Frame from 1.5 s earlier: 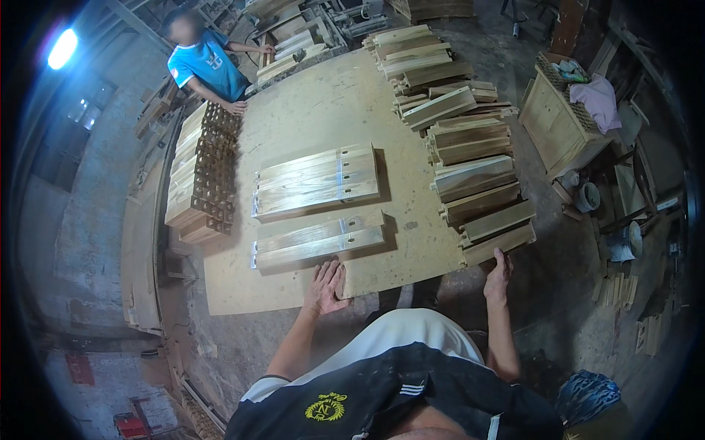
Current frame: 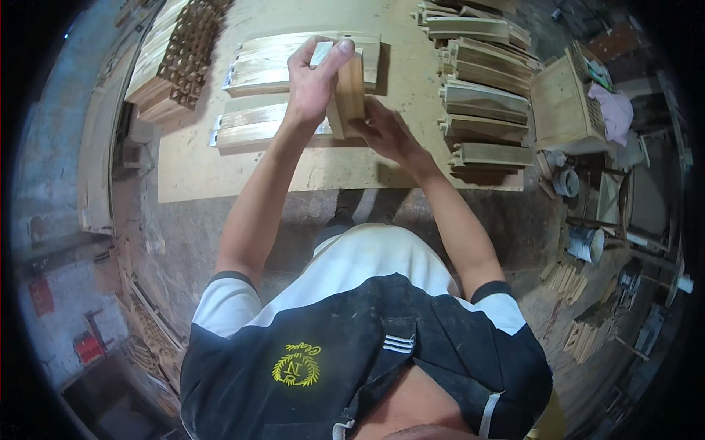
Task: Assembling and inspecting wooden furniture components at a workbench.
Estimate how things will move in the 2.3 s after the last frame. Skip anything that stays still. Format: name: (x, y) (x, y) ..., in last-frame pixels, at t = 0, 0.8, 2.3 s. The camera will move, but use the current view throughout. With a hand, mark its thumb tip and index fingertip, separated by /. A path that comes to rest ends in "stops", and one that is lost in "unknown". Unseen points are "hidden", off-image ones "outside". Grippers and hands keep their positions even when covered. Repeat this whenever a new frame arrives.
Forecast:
wooden leg with tenon: (345, 88) (314, 101) (350, 107)
wooden block with drilled holes: (157, 104) (157, 104) (143, 112)
left hand: (348, 46)/(347, 47) (316, 80)/(311, 82) (177, 96)/(158, 110)
right hand: (353, 123)/(360, 112) (335, 126)/(333, 112) (312, 171)/(322, 164)

